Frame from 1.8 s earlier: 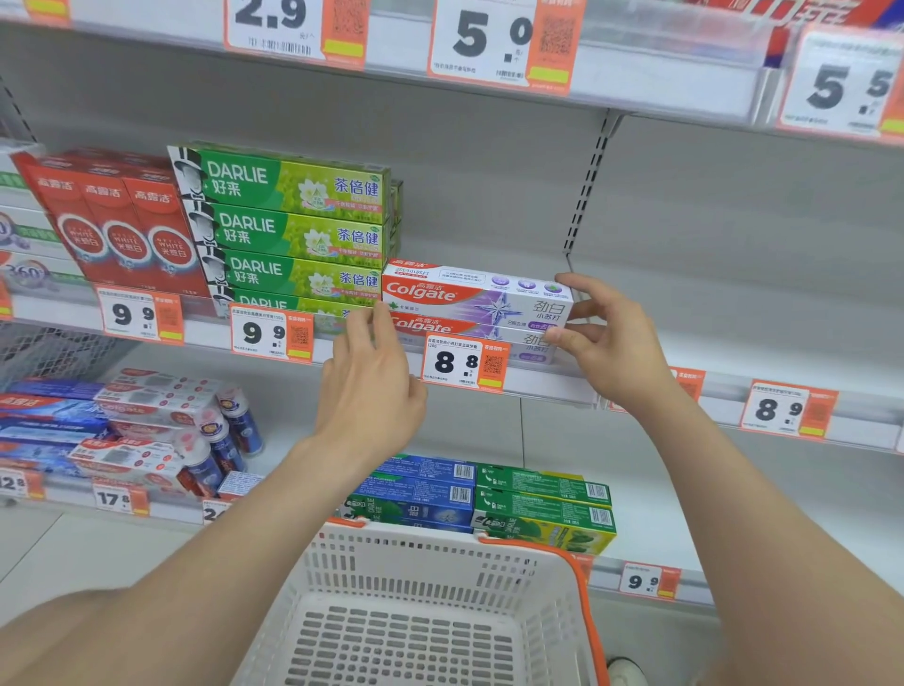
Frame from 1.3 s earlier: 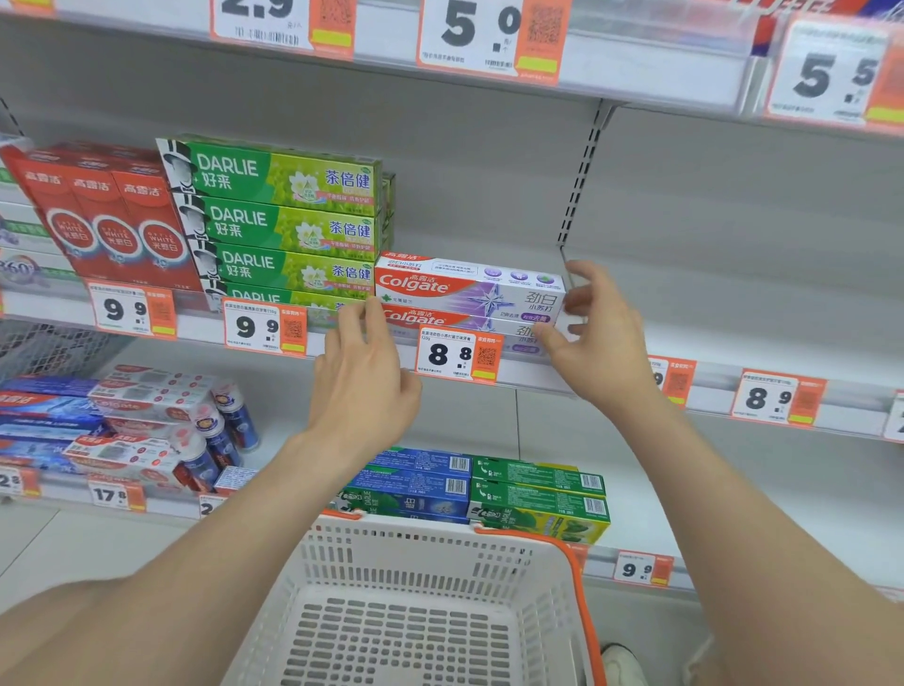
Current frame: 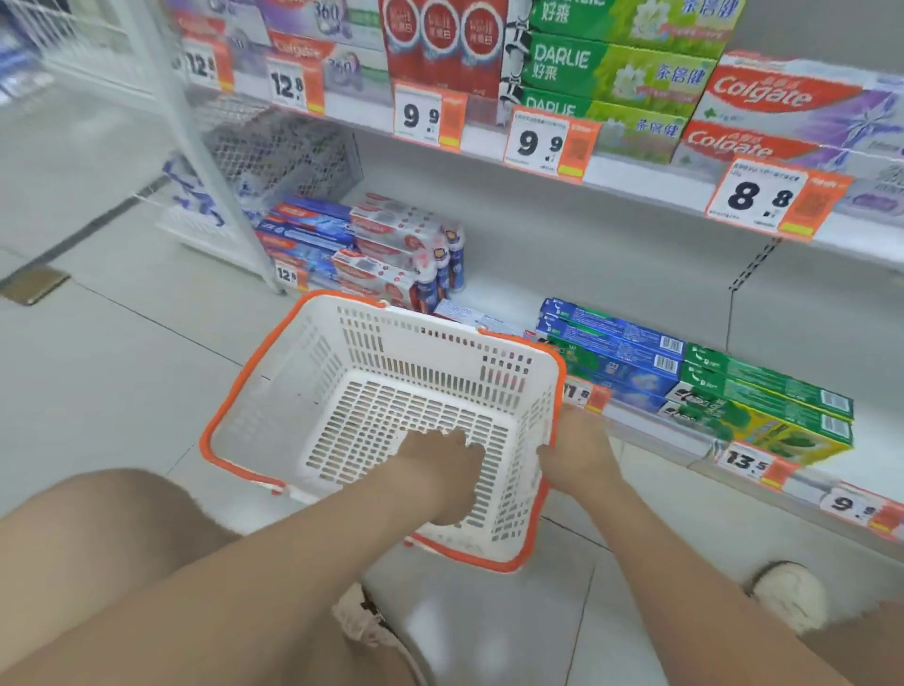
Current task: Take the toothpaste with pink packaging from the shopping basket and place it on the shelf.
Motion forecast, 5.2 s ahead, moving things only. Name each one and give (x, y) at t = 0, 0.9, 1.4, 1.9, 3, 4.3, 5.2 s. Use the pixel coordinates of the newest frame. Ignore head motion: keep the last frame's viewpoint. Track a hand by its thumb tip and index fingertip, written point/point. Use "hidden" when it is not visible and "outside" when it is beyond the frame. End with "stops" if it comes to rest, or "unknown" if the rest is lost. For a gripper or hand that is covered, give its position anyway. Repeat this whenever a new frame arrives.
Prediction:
empty white basket with orange rim: (388, 424) (300, 362) stops
orange-rimmed basket full of toothpaste: hidden outside outside outside outside (780, 550) (780, 550)
left hand: (465, 484)/(469, 450) (654, 386)/(631, 380) outside outside outside/(818, 653) outside outside
right hand: (548, 451)/(548, 441) (704, 373)/(673, 388) outside outside outside outside outside

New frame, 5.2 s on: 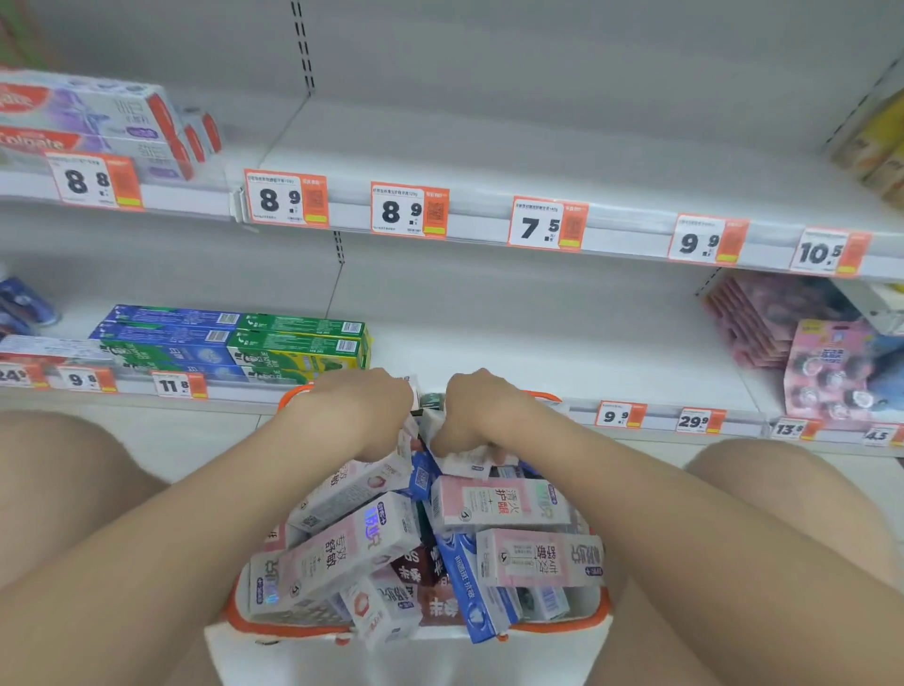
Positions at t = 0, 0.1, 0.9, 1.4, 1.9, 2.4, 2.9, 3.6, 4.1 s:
pink and white toothpaste box: (463, 455) (467, 447) (354, 202) (332, 157) (322, 97) (317, 141) (288, 146) (299, 156) (299, 156)
pink and white gum-care toothpaste box: (501, 502) (501, 502) (501, 502) hidden hidden hidden hidden (479, 495) (446, 458)
left hand: (375, 417)/(380, 414) (366, 421)/(371, 413) (367, 205)/(370, 202) (277, 101)/(267, 95) (257, 141)/(237, 81) (231, 190)/(234, 154) (273, 237)/(284, 233) (371, 477)/(386, 408) (395, 367)/(409, 374)
right hand: (443, 442)/(465, 425) (430, 425)/(462, 410) (427, 146)/(401, 169) (373, 168)/(369, 162) (338, 63)/(357, 43) (257, 151)/(272, 141) (335, 174)/(316, 174) (451, 477)/(457, 442) (411, 452)/(418, 389)

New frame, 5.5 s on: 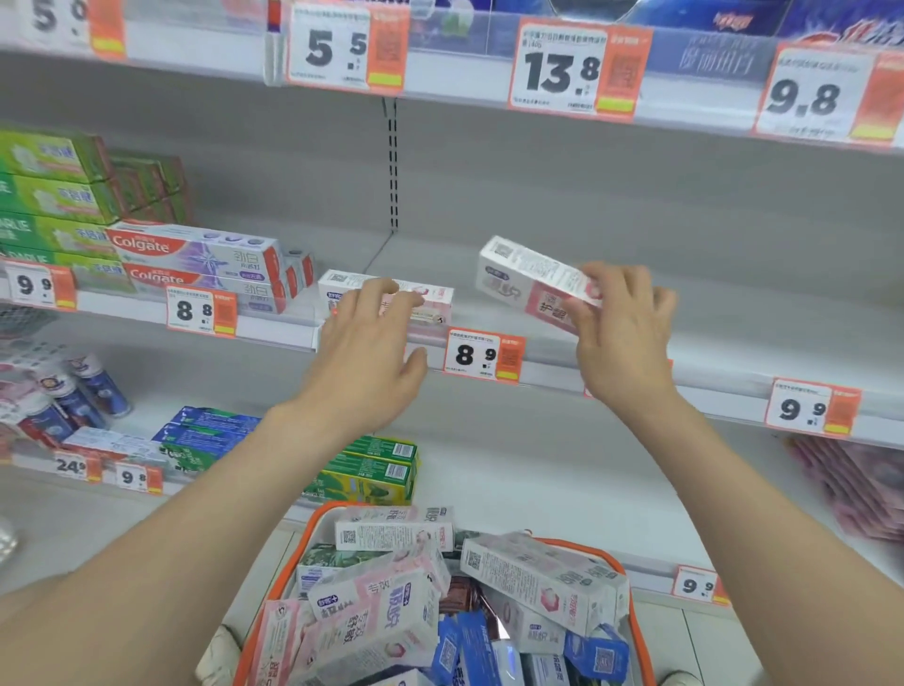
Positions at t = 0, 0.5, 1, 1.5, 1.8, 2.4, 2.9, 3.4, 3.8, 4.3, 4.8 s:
pink and white gum-care toothpaste box: (544, 287) (509, 317) stops
pink and white toothpaste box: (534, 581) (534, 581) (516, 576) (557, 579) (561, 548) (521, 454) (469, 415) (433, 409) (402, 401) (417, 250) (395, 265)
pink and white toothpaste box: (562, 560) (562, 560) (569, 568) (576, 576) (590, 554) (591, 463) (534, 436) (492, 414) (445, 378) (418, 203) (392, 247)
left hand: (420, 347)/(415, 298) (428, 364)/(423, 295) (475, 584)/(459, 536) (543, 610)/(549, 564) (544, 568)/(542, 535) (514, 399)/(507, 393) (481, 351)/(478, 355) (483, 341)/(468, 371) (448, 413)/(446, 357) (385, 277)/(321, 189) (350, 275)/(342, 269)
right hand: (579, 299)/(579, 279) (546, 323)/(542, 302) (541, 585)/(533, 524) (557, 611)/(558, 583) (559, 602)/(586, 570) (596, 378)/(564, 406) (567, 352)/(556, 357) (534, 344)/(509, 330) (481, 372)/(507, 294) (438, 280)/(475, 200) (409, 276)/(424, 236)

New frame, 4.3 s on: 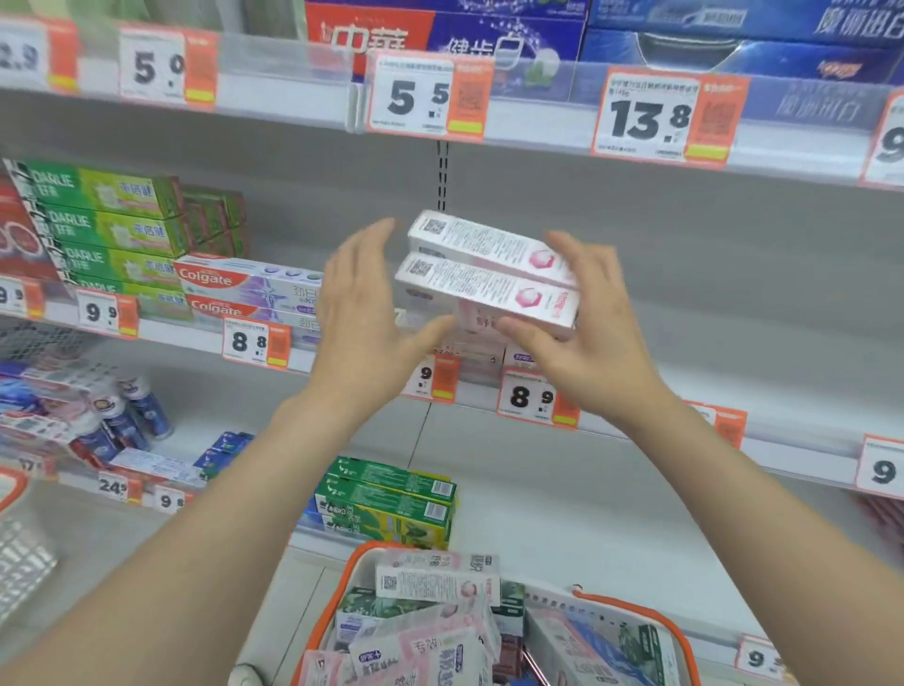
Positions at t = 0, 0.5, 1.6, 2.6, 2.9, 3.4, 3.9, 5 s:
pink and white toothpaste box: (487, 294) (449, 301) (446, 321) stops
pink and white toothpaste box: (494, 249) (450, 285) (450, 305) stops
pink and white toothpaste box: (417, 629) (417, 629) (417, 629) (409, 620) (425, 566) (495, 498) (475, 465) (393, 418)
pink and white toothpaste box: (421, 662) (421, 662) (421, 662) outside (418, 677) (559, 513) (585, 477) (422, 261)
left hand: (451, 320)/(392, 232) (407, 312)/(397, 305) (465, 549)/(472, 516) (438, 578)/(440, 559) (440, 518)/(431, 506) (511, 410)/(501, 407) (499, 370)/(484, 374) (455, 365)/(429, 357)
right hand: (507, 325)/(547, 244) (464, 313)/(478, 273) (511, 513)/(506, 521) outside/(470, 605) outside/(449, 594) (576, 413)/(521, 429) (566, 412)/(571, 391) (434, 259)/(435, 262)

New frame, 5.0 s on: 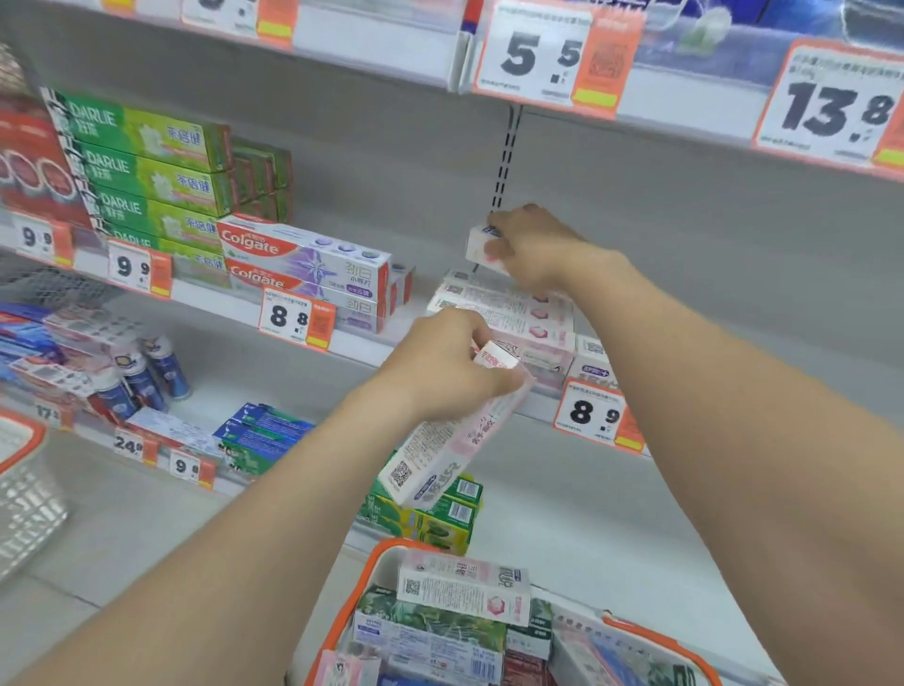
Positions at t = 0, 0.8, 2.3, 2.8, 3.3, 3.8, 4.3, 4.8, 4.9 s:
pink and white toothpaste box: (455, 427) (465, 378) (550, 315) (567, 273) (502, 288) (519, 295) stops
pink and white toothpaste box: (492, 249) (507, 281) hidden hidden hidden hidden (541, 274) (611, 307) (630, 314)
left hand: (527, 374)/(496, 361) (496, 290)/(481, 303) (445, 273)/(444, 286) (490, 296)/(471, 278) (426, 334)/(430, 292) (461, 296)/(485, 247) (465, 295)/(483, 247) (467, 319)/(486, 253) (470, 324)/(485, 255)
right hand: (500, 247)/(501, 250) (569, 247)/(541, 240) (604, 302)/(587, 329) (587, 287)/(597, 271) (479, 286)/(476, 267) (567, 271)/(527, 276) (579, 292)/(565, 282) (644, 313)/(645, 291) (659, 310)/(652, 287)

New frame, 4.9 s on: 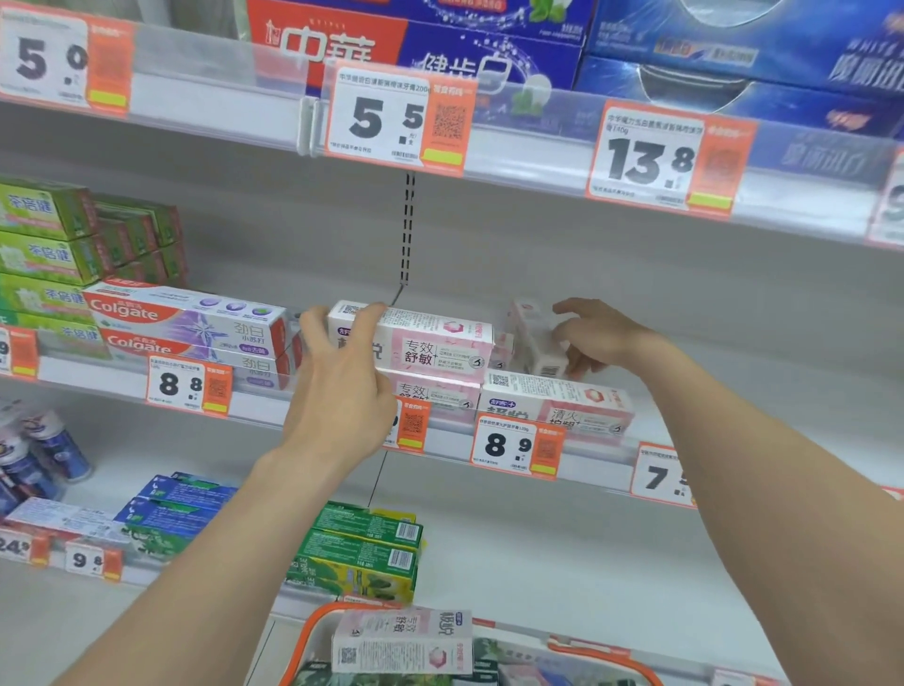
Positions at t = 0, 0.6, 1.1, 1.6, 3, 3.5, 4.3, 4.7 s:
pink and white toothpaste box: (412, 341) (412, 343) (410, 342) (410, 340) (413, 341) (411, 341) (385, 332) (414, 342)
pink and white toothpaste box: (534, 339) (593, 358) (565, 324) (569, 332) (488, 330) hidden hidden hidden
left hand: (370, 373)/(377, 302) (373, 380)/(375, 303) (373, 387)/(376, 305) (375, 387)/(377, 305) (369, 373)/(373, 303) (360, 333)/(366, 294) (319, 324)/(330, 295) (353, 334)/(364, 296)
right hand: (560, 333)/(554, 310) (575, 339)/(589, 349) (568, 280)/(570, 319) (542, 307)/(527, 330) (492, 336)/(501, 348) (496, 301)/(497, 311) (481, 317)/(478, 304) (454, 309)/(449, 295)

